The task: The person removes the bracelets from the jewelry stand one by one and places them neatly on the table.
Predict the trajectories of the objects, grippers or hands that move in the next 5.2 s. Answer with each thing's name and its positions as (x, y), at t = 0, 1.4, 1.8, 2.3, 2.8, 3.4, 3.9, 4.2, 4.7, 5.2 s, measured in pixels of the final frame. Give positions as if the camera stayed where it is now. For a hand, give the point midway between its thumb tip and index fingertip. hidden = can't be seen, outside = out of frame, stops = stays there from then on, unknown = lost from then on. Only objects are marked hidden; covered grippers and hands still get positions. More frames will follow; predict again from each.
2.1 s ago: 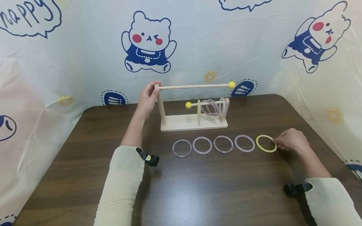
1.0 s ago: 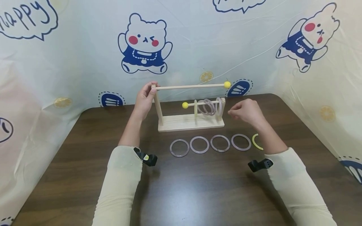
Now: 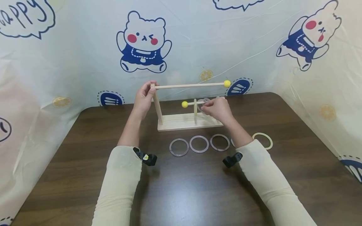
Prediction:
pale yellow bracelet: (195, 108) (194, 107) (193, 106) (188, 106) (184, 106) (184, 112) (183, 116) (182, 119) (180, 129) (180, 141)
right hand: (197, 108) (190, 110) (189, 108) (187, 108) (184, 109) (187, 112) (186, 116) (185, 119) (183, 127) (182, 138)

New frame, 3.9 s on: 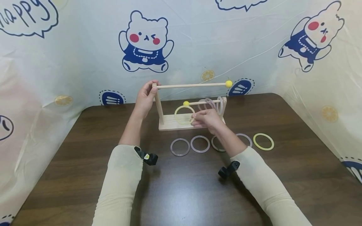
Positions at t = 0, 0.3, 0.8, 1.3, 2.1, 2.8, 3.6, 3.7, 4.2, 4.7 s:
pale yellow bracelet: (184, 116) (183, 119) (181, 129) (181, 141) (183, 165) (181, 173) stops
right hand: (187, 116) (187, 119) (184, 127) (183, 138) (182, 158) (179, 166) (180, 164) (181, 163) (181, 162) (183, 148)

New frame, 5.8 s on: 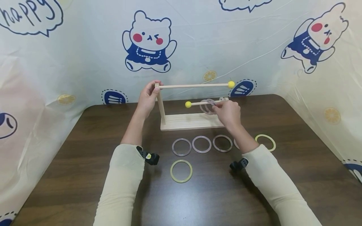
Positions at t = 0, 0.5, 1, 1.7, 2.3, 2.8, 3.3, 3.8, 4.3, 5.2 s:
translucent purple bracelet: (207, 107) (207, 107) (206, 107) (205, 107) (202, 106) (200, 106) (197, 105) (195, 106) (192, 106) (191, 108)
right hand: (209, 106) (207, 108) (205, 108) (203, 108) (201, 107) (198, 106) (196, 106) (194, 107) stops

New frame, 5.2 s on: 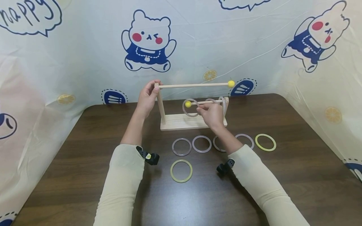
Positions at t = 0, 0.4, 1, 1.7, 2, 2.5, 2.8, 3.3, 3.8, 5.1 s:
translucent purple bracelet: (191, 107) (192, 109) (192, 115) (194, 120) (195, 125) (196, 132) (198, 140) (202, 150) (204, 161) (205, 168)
right hand: (192, 108) (194, 109) (195, 113) (197, 117) (197, 121) (198, 128) (199, 134) (200, 143) (201, 152) (202, 159)

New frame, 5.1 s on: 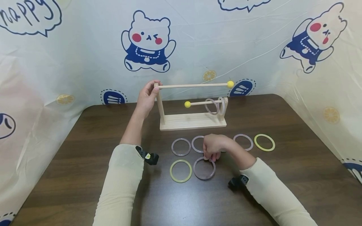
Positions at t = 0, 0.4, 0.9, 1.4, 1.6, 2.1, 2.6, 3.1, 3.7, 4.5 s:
right hand: (202, 159) (203, 159) (203, 159) (202, 156) (203, 149) (209, 116) (212, 107) (210, 106) (208, 108) (206, 108)

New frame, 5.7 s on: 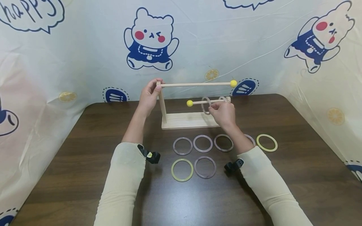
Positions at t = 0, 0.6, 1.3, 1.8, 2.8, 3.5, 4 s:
translucent purple bracelet: (206, 105) (203, 105) (199, 106) (196, 106) (193, 105) (194, 107) (197, 111)
right hand: (205, 107) (202, 107) (198, 107) (195, 106) (195, 104) (198, 107) (201, 110)

